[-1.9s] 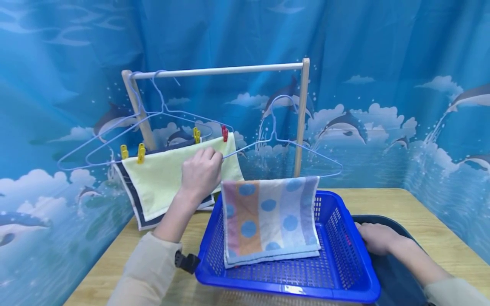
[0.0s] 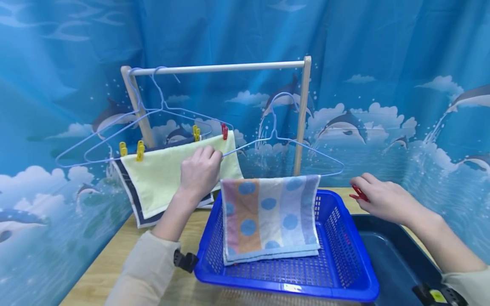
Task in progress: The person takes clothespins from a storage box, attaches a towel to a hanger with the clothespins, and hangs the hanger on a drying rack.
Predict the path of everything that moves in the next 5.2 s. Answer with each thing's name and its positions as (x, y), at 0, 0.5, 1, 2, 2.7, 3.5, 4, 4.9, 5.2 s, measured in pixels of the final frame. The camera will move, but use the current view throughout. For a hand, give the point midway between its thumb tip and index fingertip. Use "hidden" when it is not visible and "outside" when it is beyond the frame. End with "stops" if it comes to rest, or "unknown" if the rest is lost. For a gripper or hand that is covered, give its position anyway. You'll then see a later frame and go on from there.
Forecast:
dark red clothespin: (358, 194) (327, 199) (305, 191) (270, 176) (250, 174) (238, 178) (236, 178) stops
right hand: (354, 195) (323, 198) (301, 192) (269, 179) (250, 175) (241, 178) (237, 177) (233, 179) (232, 180)

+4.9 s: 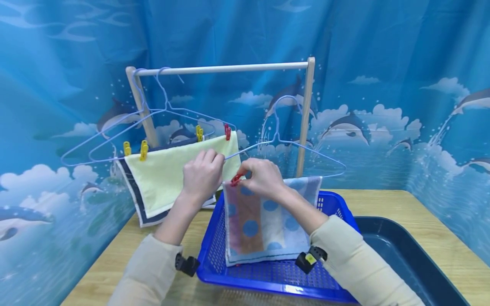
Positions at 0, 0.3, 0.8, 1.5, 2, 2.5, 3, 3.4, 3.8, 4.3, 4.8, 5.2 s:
right hand: (236, 179) (235, 180) (235, 180) (229, 182) (234, 182) (244, 181) (277, 180) (317, 183) (341, 188) (358, 203) (356, 222) (353, 231)

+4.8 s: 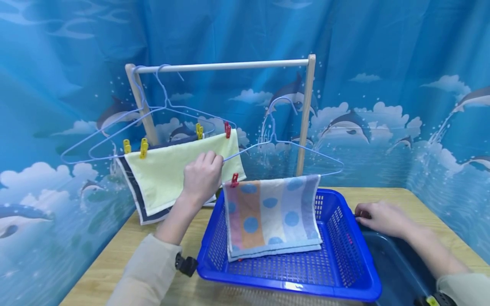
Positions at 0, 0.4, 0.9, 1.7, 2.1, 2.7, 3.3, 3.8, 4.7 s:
bright red clothespin: hidden hidden hidden hidden hidden hidden (369, 219) (370, 210) (356, 190)
right hand: (356, 220) (353, 229) (348, 238) (355, 252) (356, 247) (354, 229) (367, 210) (371, 208) (360, 190)

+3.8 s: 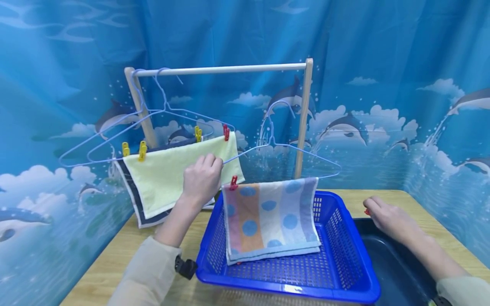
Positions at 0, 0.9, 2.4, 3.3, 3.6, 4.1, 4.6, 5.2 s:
bright red clothespin: (367, 212) (354, 192) (329, 178) (319, 172) (319, 175) stops
right hand: (369, 209) (358, 191) (336, 177) (325, 174) (318, 179) (319, 182) (318, 179) (318, 175)

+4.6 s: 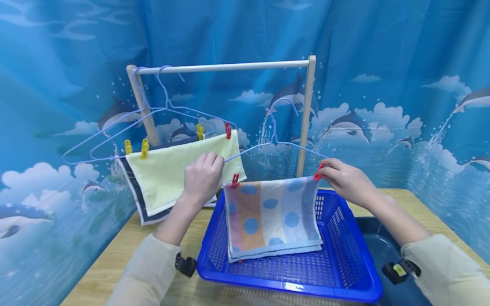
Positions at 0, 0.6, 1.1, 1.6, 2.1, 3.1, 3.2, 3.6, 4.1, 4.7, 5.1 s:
light blue wire hanger: (274, 142) (275, 142) (276, 142) (275, 142) (277, 143) (277, 143) (278, 143) (279, 142) (278, 141) (266, 134) (255, 126)
striped polka-dot towel: (273, 218) (272, 218) (273, 219) (273, 218) (273, 219) (273, 220) (273, 219) (275, 218) (275, 217) (270, 215) (262, 213)
dark red clothespin: (235, 180) (235, 179) (235, 180) (235, 180) (235, 180) (236, 179) (236, 178) (237, 177) (237, 178) (230, 177) (220, 174)
bright red clothespin: (318, 174) (321, 175) (322, 171) (321, 174) (323, 173) (322, 179) (321, 179) (322, 179) (321, 176) (313, 167) (304, 161)
left hand: (219, 163) (220, 163) (219, 163) (220, 163) (221, 163) (221, 163) (221, 162) (221, 161) (221, 162) (211, 159) (197, 157)
right hand: (320, 177) (321, 174) (325, 177) (323, 174) (323, 173) (325, 179) (324, 179) (323, 179) (320, 177) (330, 165) (336, 158)

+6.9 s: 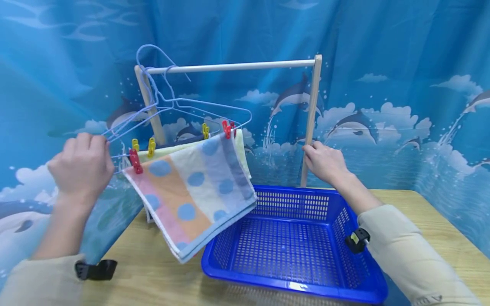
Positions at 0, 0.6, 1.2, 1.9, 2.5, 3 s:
light blue wire hanger: (159, 100) (147, 110) (165, 110) (192, 96) (208, 101) (207, 106)
striped polka-dot towel: (193, 195) (170, 192) (182, 191) (204, 178) (213, 177) (215, 177)
dark red clothespin: (136, 161) (121, 167) (139, 168) (164, 148) (181, 149) (182, 154)
bright red clothespin: (227, 129) (207, 136) (221, 142) (240, 127) (248, 131) (247, 133)
left hand: (100, 139) (84, 150) (105, 149) (133, 130) (157, 129) (160, 137)

